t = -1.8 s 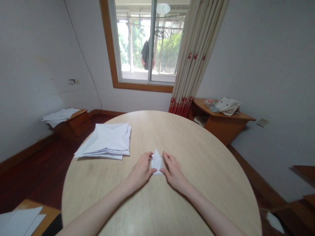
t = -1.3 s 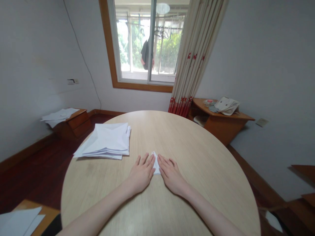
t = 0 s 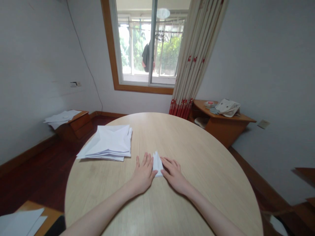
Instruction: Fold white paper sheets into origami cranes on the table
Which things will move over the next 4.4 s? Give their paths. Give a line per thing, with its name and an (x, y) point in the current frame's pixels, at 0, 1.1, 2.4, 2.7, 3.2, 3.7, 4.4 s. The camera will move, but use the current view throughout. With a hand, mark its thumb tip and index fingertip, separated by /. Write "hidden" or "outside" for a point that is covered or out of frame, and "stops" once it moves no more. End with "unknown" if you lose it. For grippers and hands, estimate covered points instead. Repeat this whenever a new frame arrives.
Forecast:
white origami paper crane: (157, 165) (158, 161) (156, 161) (157, 163) (157, 164) (159, 167) (158, 174)
left hand: (155, 170)/(154, 158) (156, 164)/(155, 158) (153, 164)/(156, 165) (154, 165)/(157, 166) (155, 165)/(157, 167) (160, 170)/(160, 171) (160, 168)/(159, 170)
right hand: (162, 170)/(157, 159) (163, 167)/(161, 160) (168, 169)/(160, 166) (166, 169)/(162, 168) (165, 168)/(164, 170) (166, 166)/(164, 170) (167, 165)/(165, 170)

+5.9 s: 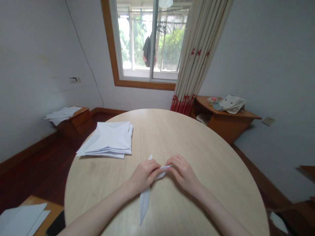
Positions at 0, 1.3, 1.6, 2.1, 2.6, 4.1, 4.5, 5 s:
white origami paper crane: (157, 174) (158, 176) (156, 178) (158, 179) (161, 173) (165, 160) (166, 158) (164, 156)
left hand: (164, 168)/(162, 174) (164, 172)/(163, 173) (162, 167)/(161, 168) (165, 169)/(164, 166) (155, 171)/(160, 167) (162, 163)/(158, 163) (165, 172)/(161, 163) (162, 164)/(164, 160)
right hand: (167, 165)/(167, 170) (169, 163)/(170, 171) (174, 160)/(170, 166) (171, 161)/(174, 170) (175, 156)/(175, 163) (162, 167)/(159, 165) (163, 165)/(159, 164) (165, 163)/(163, 165)

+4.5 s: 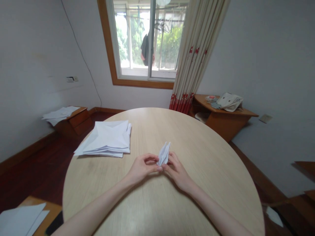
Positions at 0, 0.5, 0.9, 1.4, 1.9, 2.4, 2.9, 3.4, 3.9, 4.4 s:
white origami paper crane: (164, 155) (162, 154) (161, 154) (160, 163) (160, 161) (160, 160) (161, 158) (162, 159) stops
left hand: (163, 170)/(159, 161) (160, 162)/(162, 158) (159, 163)/(156, 152) (160, 161)/(156, 162) (158, 160)/(154, 156) (158, 160)/(156, 160) (163, 170)/(158, 161) (159, 162)/(158, 161) (159, 164)/(160, 164) (157, 162)/(155, 167)
right hand: (161, 163)/(157, 162) (163, 160)/(161, 163) (164, 161)/(165, 157) (161, 166)/(161, 163) (162, 163)/(161, 163) (162, 162)/(160, 161) (164, 160)/(162, 162) (167, 159)/(169, 155) (167, 161)/(165, 166) (169, 161)/(168, 168)

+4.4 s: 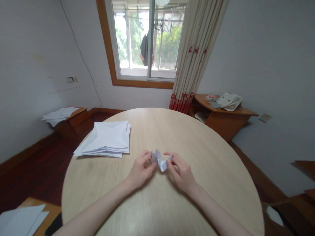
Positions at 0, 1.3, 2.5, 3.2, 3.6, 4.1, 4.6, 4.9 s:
white origami paper crane: (161, 162) (161, 155) (159, 157) (160, 158) (161, 161) (160, 162) (160, 163) (162, 166)
left hand: (157, 162)/(154, 168) (159, 165)/(154, 150) (161, 162)/(156, 162) (158, 163)/(154, 152) (160, 164)/(156, 151) (160, 165)/(159, 161) (158, 166)/(162, 168) (160, 168)/(163, 171)
right hand: (169, 161)/(168, 168) (165, 161)/(166, 156) (161, 164)/(160, 161) (160, 164)/(163, 156) (162, 163)/(160, 162) (160, 165)/(159, 161) (168, 157)/(161, 161) (167, 158)/(164, 166)

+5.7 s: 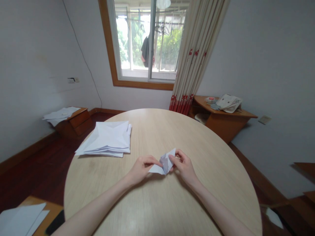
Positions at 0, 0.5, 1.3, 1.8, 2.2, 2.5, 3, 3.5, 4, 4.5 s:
white origami paper crane: (164, 164) (164, 162) (160, 158) (159, 155) (160, 155) (161, 155) (161, 156) (160, 164) stops
left hand: (158, 165)/(163, 168) (156, 164)/(161, 165) (156, 166)/(159, 153) (161, 166)/(155, 153) (161, 167)/(159, 154) (160, 163)/(163, 156) (158, 161)/(158, 150) (158, 160)/(159, 161) (158, 160)/(155, 157) (161, 162)/(160, 163)
right hand: (169, 155)/(171, 158) (171, 152)/(172, 156) (168, 157)/(165, 155) (163, 162)/(162, 158) (164, 162)/(162, 158) (163, 162)/(162, 158) (163, 162)/(162, 158) (162, 164)/(162, 156) (162, 164)/(160, 166) (162, 163)/(160, 167)

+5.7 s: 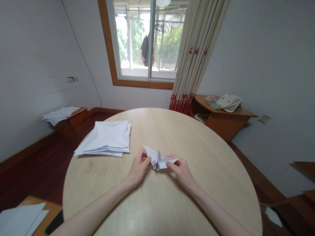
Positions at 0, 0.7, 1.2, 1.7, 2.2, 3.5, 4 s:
white origami paper crane: (158, 161) (157, 162) (161, 155) (162, 152) (162, 156) (163, 165) (162, 170)
right hand: (167, 163)/(163, 163) (165, 159)/(164, 167) (170, 151)/(171, 158) (175, 148)/(175, 154) (173, 149)/(174, 150) (166, 158)/(168, 164) (163, 161)/(165, 167)

